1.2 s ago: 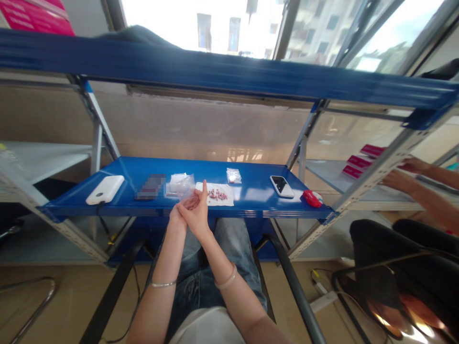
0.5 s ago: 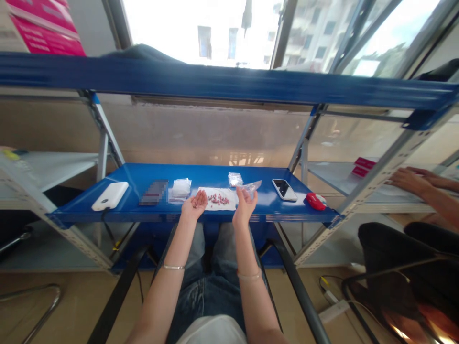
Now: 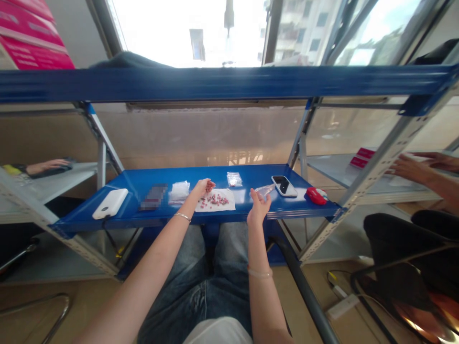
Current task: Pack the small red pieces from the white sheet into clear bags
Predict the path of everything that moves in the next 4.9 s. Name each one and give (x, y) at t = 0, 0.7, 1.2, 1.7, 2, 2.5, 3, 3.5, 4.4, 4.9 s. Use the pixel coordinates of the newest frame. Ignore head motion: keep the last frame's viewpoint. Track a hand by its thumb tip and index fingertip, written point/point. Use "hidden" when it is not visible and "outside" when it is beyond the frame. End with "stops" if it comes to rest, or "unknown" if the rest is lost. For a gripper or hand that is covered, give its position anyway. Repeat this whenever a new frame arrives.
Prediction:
clear zip bag: (264, 191) (252, 189) (220, 200) (209, 216) (211, 220) (206, 201) (221, 185) (211, 189) (211, 197) (210, 198)
handful of small red pieces: (209, 187) (212, 199) hidden hidden hidden hidden hidden hidden hidden hidden
left hand: (211, 181)/(213, 182) (215, 176)/(217, 183) (216, 188)/(218, 192) (211, 202)/(212, 202) (213, 202)/(214, 202) (202, 193)/(201, 189) (209, 201)/(209, 201) (203, 197)/(202, 198) (203, 197)/(203, 200) (208, 199)/(207, 202)
right hand: (251, 190)/(268, 194) (246, 192)/(244, 188) (213, 203)/(208, 208) (204, 210)/(200, 214) (208, 209)/(201, 214) (208, 214)/(203, 218) (214, 198)/(208, 197) (222, 198)/(221, 197) (220, 199)/(221, 201) (216, 199)/(216, 201)

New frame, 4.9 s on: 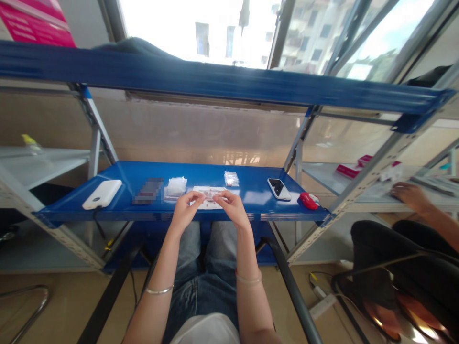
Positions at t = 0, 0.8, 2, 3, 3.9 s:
clear zip bag: (209, 195) (207, 194) (211, 192) (177, 171) (178, 186)
left hand: (206, 196)/(205, 199) (207, 198)/(207, 199) (204, 197)/(205, 191) (175, 183)/(167, 170) (172, 190)/(172, 183)
right hand: (214, 197)/(215, 199) (209, 198)/(209, 198) (205, 199)/(213, 211) (187, 180)/(189, 169) (187, 190)/(183, 186)

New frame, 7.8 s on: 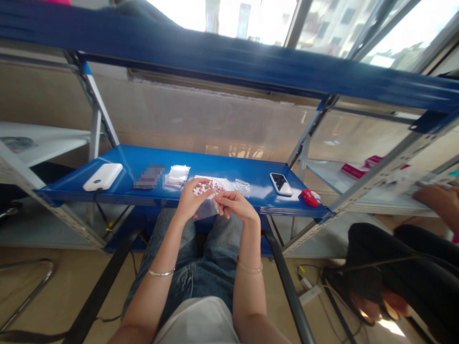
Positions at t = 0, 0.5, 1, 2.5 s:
small clear bag: (207, 205) (211, 195) (211, 196) (200, 187)
left hand: (213, 189)/(211, 183) (217, 193)/(218, 187) (216, 193)/(219, 188) (197, 183)/(200, 184)
right hand: (216, 199)/(215, 203) (216, 189)/(215, 193) (215, 190)/(215, 192) (202, 187)/(201, 193)

